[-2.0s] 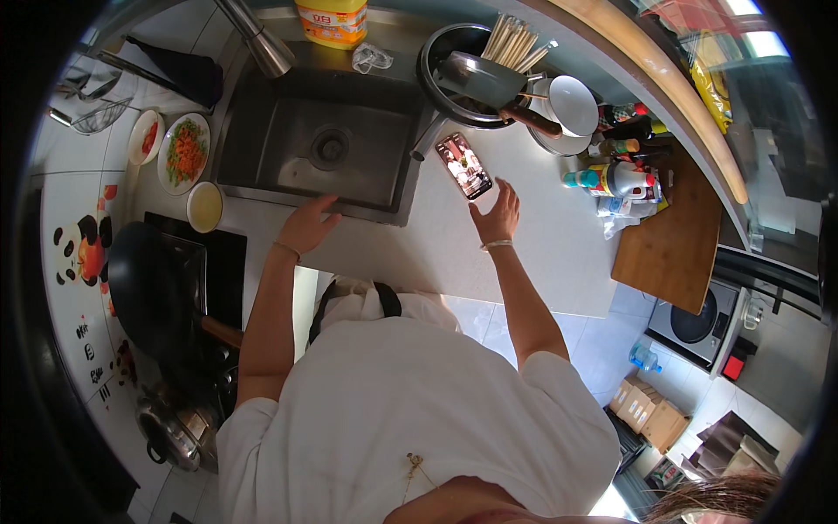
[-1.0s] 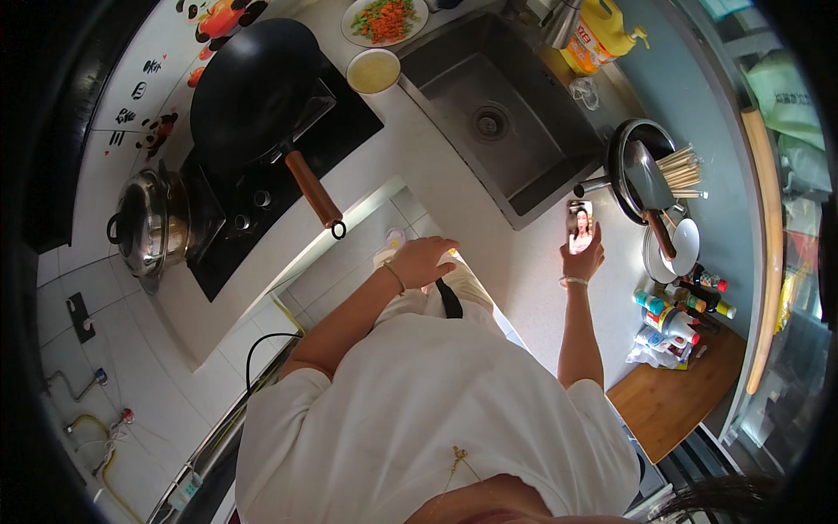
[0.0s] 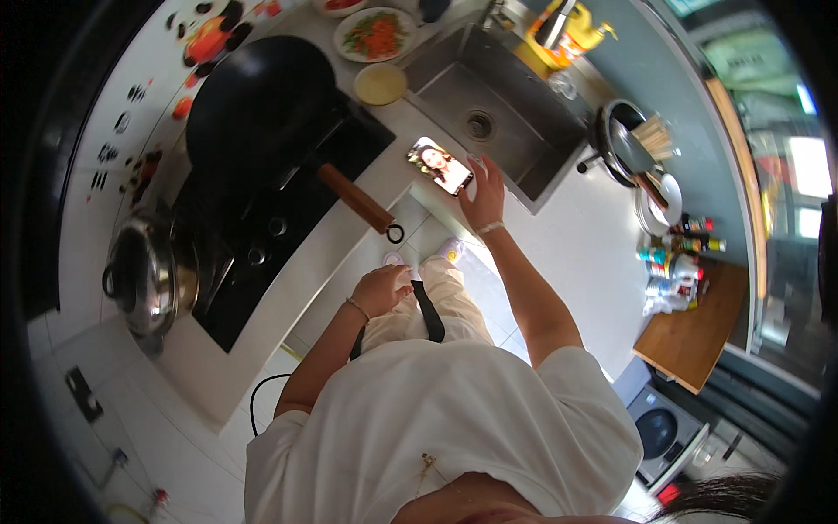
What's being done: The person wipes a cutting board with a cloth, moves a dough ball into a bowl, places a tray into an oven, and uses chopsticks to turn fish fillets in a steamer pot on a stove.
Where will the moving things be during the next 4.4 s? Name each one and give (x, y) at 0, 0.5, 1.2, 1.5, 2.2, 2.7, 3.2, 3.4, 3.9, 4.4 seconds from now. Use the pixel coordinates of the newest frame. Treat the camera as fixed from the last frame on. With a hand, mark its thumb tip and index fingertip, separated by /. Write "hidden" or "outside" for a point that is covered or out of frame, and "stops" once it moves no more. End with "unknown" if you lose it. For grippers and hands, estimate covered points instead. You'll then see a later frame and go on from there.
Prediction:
smartphone with lit screen: (440, 165) (436, 171) (436, 171) (436, 171) (436, 171) (436, 171) (436, 171) (438, 168) (433, 159) (466, 185)
left hand: (410, 290)/(408, 269) (483, 302)/(488, 284) (419, 345)/(405, 330) (383, 341)/(371, 324) (329, 352)/(318, 339) (346, 337)/(337, 320) (348, 338)/(338, 322) (351, 344)/(339, 330) (371, 361)/(359, 350) (391, 349)/(377, 332)
right hand: (463, 188)/(471, 161) (558, 333)/(560, 330) (478, 285)/(475, 283) (442, 288)/(437, 288) (372, 314)/(366, 313) (401, 307)/(394, 301) (433, 257)/(437, 239) (448, 197)/(463, 167) (432, 172)/(439, 141) (466, 200)/(476, 165)

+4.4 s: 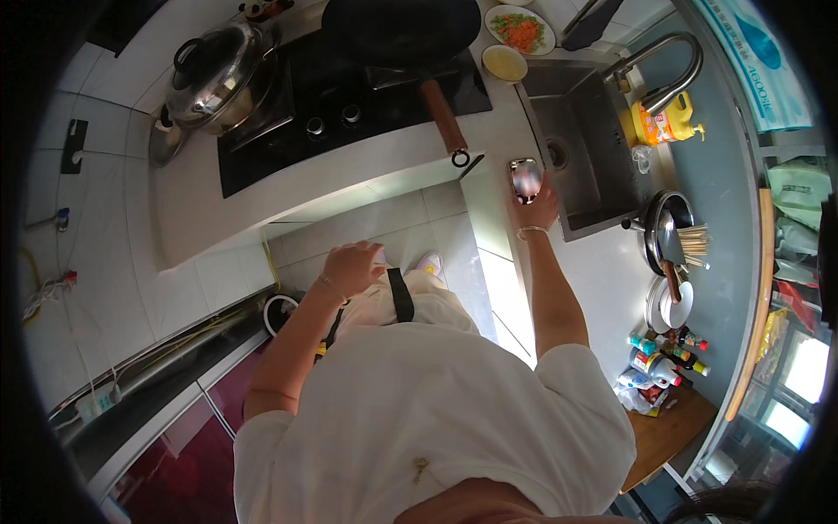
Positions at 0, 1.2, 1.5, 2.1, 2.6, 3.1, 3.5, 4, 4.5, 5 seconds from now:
wooden cutting board: (665, 432) (665, 432) (665, 432) (665, 432) (665, 432) (665, 432) (643, 451) (634, 445) (564, 508) (562, 487)
left hand: (381, 269)/(378, 247) (154, 449)/(298, 514) (195, 337)/(271, 363) (162, 433)/(272, 509) (198, 436)/(288, 466) (483, 366)/(495, 364) (508, 410)/(513, 404) (507, 421)/(511, 416) (517, 442)/(507, 434) (511, 423)/(507, 422)
right hand: (518, 196)/(544, 172) (426, 245)/(435, 208) (425, 247)/(428, 222) (442, 251)/(445, 229) (444, 255)/(445, 237) (564, 436)/(587, 442) (651, 466)/(648, 473) (642, 447)/(646, 447) outside/(560, 521) outside/(552, 523)

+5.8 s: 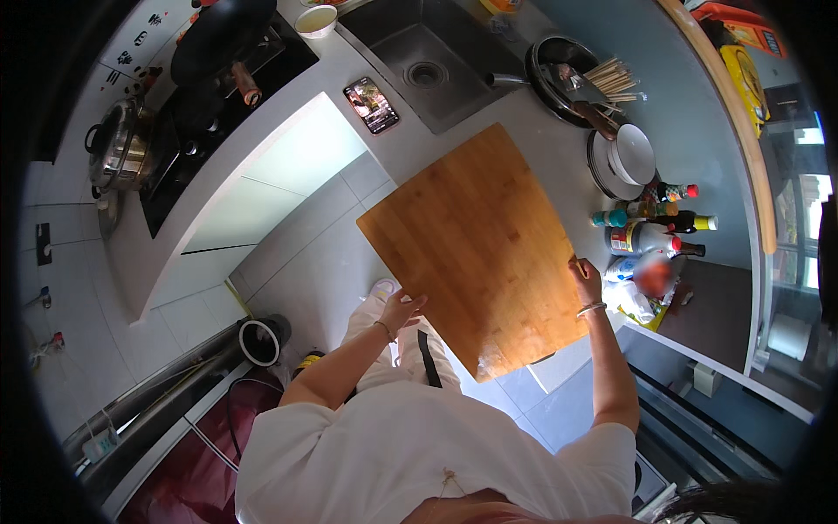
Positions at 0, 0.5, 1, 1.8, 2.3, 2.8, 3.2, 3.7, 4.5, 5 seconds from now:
wooden cutting board: (474, 252) (467, 251) (481, 254) (499, 248) (509, 245) (507, 237) (521, 228) (524, 236) stops
white cloth: (628, 301) (628, 301) (628, 301) (628, 301) (628, 301) (628, 301) (543, 250) (493, 223) (562, 274) (600, 277)
yellow seasoning packet: (653, 314) (653, 314) (653, 314) (653, 314) (643, 297) (660, 294) stops
left hand: (425, 296)/(420, 291) (418, 295)/(412, 293) (417, 281)/(411, 279) (431, 273)/(426, 276) (441, 264)/(439, 267) (441, 270)/(435, 280) (428, 201)/(426, 173) (435, 217)/(441, 183) (441, 216)/(459, 192) (433, 215)/(446, 184)
right hand: (568, 263)/(569, 264) (557, 255)/(564, 251) (600, 308)/(622, 303) (600, 318)/(615, 316) (633, 303)/(633, 302) (599, 310)/(609, 307) (515, 261)/(537, 244) (491, 258)/(499, 248) (529, 288)/(543, 274) (586, 277)/(597, 275)

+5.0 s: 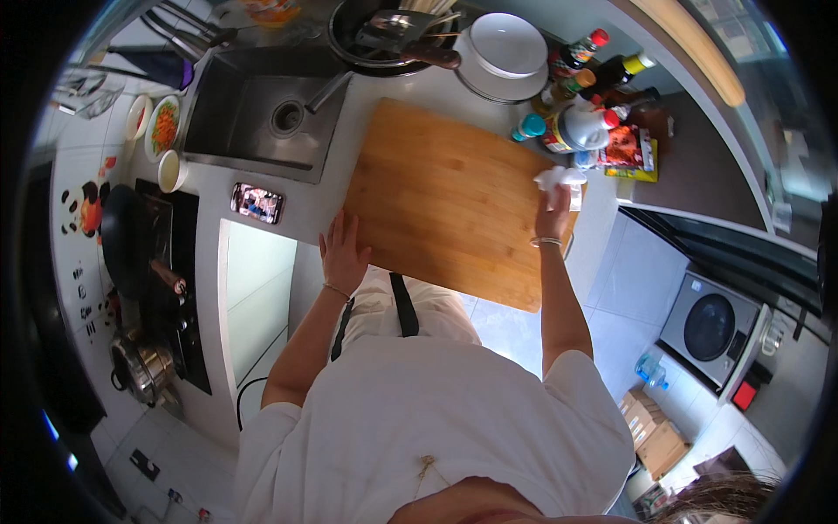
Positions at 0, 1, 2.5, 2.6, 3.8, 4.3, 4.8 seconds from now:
white cloth: (560, 185) (361, 189) (399, 129) (400, 129) (381, 132) (368, 231) (522, 272)
left hand: (366, 249)/(355, 217) (349, 283)/(333, 256) unknown
right hand: (545, 194)/(557, 184) (362, 219)/(355, 212) (419, 109)/(422, 107) (421, 107)/(424, 104) (368, 156)/(357, 130) (371, 243)/(357, 227) (507, 281)/(521, 268)

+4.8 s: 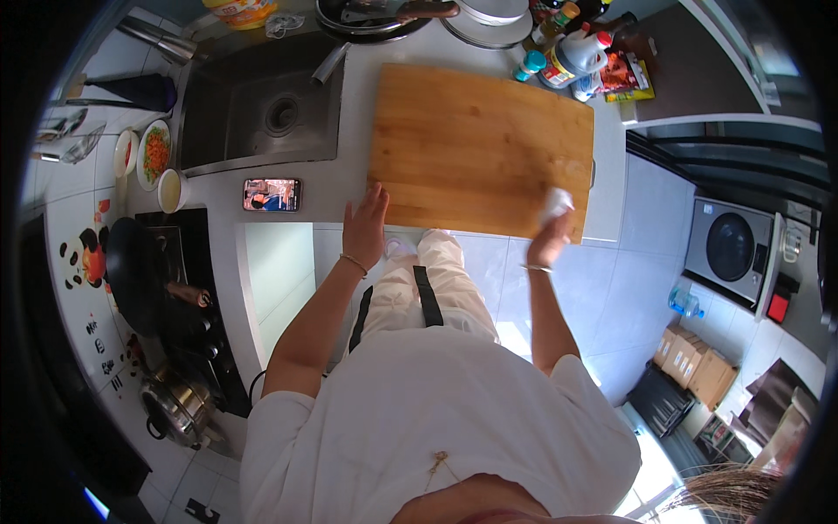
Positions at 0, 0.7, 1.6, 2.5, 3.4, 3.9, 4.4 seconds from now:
white cloth: (557, 206) (575, 213) (478, 138) (585, 131) (456, 171) (387, 118) (572, 170)
left hand: (378, 220)/(385, 193) (377, 220)/(387, 193) (381, 225)/(384, 196) (383, 228)/(384, 194) (385, 226)/(385, 195) (386, 224)/(387, 195) (375, 237)/(374, 209)
right hand: (545, 219)/(554, 204) (568, 219)/(577, 208) (474, 165)/(477, 139) (578, 147)/(584, 132) (460, 185)/(448, 168) (381, 135)/(369, 124) (576, 187)/(571, 174)

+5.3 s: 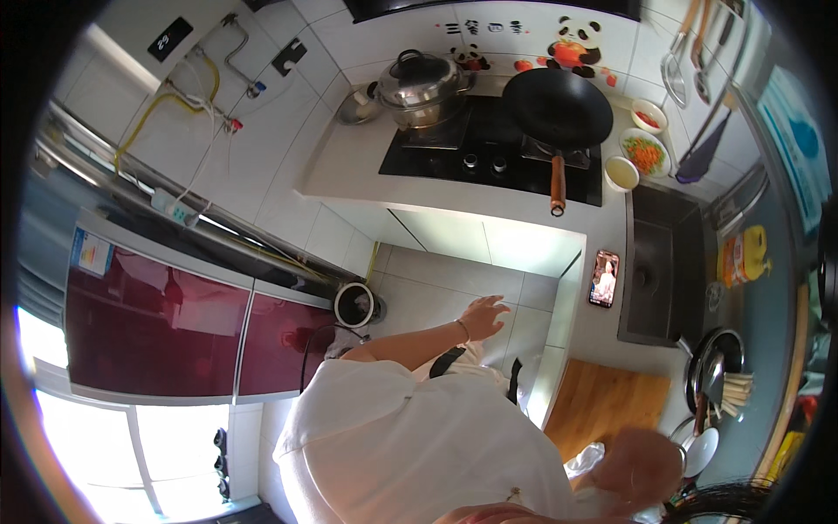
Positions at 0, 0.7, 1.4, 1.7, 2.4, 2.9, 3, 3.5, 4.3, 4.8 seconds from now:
glass lid with cream handle: (361, 101) (361, 101) (361, 101) (361, 101) (365, 105) (346, 128) (339, 137) (318, 153) (343, 137) (374, 190)
steel bowl with dough ball: (363, 106) (363, 106) (363, 106) (363, 106) (369, 112) (352, 135) (345, 144) (335, 168) (343, 168) (366, 190)
left hand: (502, 324)/(510, 310) (441, 266)/(447, 258) (410, 291)/(414, 282) (388, 239)/(390, 235) (364, 129)/(366, 133) (354, 162)/(350, 168) (347, 173)/(342, 180) (325, 199)/(331, 203) (335, 196)/(337, 197) (341, 208)/(349, 205)
right hand: (620, 479)/(617, 468) (287, 467)/(303, 437) (371, 402)/(385, 389) (383, 248)/(393, 247) (358, 213)/(360, 213) (350, 188)/(351, 185) (342, 171)/(345, 166) (334, 164)/(339, 156) (370, 144)/(365, 146) (412, 218)/(407, 207)

